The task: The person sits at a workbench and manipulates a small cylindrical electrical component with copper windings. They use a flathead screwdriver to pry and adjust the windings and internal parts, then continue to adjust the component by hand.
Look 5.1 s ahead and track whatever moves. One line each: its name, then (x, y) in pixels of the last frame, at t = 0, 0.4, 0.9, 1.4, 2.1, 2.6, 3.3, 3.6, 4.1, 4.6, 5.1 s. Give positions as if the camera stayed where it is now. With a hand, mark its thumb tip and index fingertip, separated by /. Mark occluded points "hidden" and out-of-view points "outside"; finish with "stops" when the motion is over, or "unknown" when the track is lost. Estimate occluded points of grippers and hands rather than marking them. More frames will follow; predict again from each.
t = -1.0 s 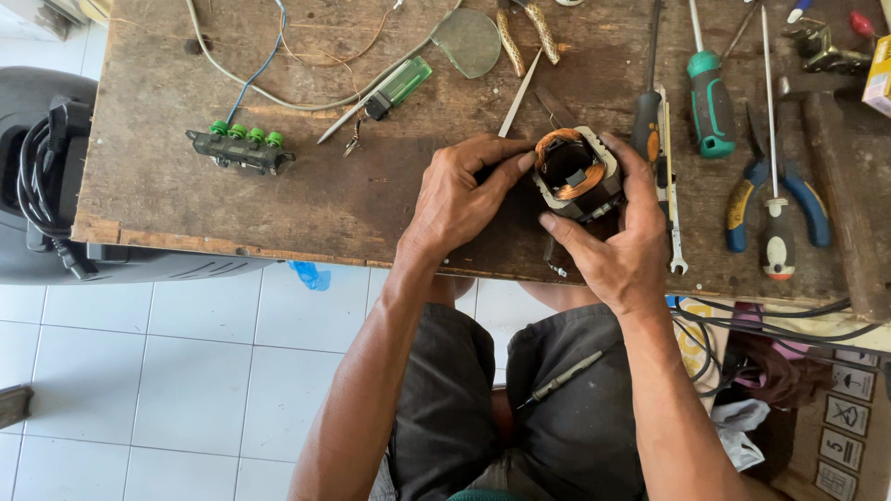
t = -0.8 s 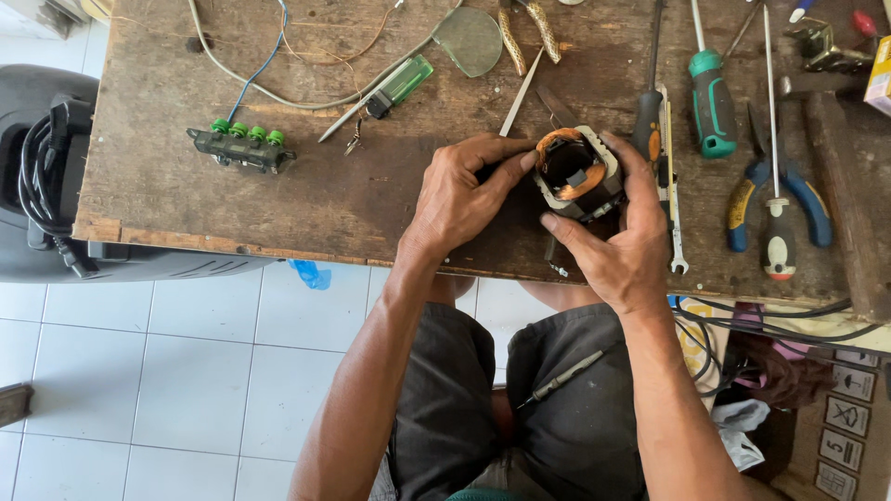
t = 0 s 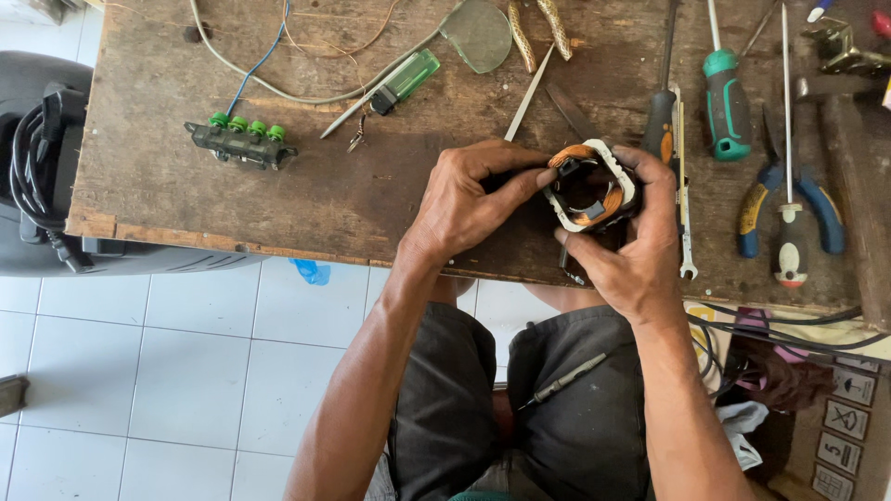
left hand: (550, 172)/(555, 156) (542, 168)/(545, 171) (544, 171)/(549, 161) (541, 171)/(548, 152) (551, 185)/(559, 154) (554, 175)/(559, 152) (538, 194)/(536, 162) (548, 213)/(552, 174) (552, 213)/(559, 168) (551, 208)/(559, 169) (557, 197)/(573, 163)

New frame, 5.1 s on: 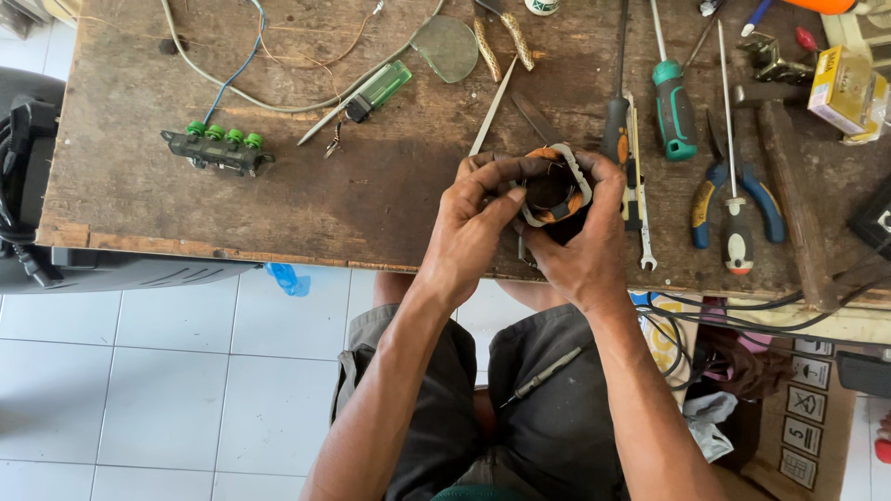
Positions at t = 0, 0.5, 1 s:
left hand: (524, 193)/(538, 162) (497, 179)/(495, 140) (514, 172)/(521, 150)

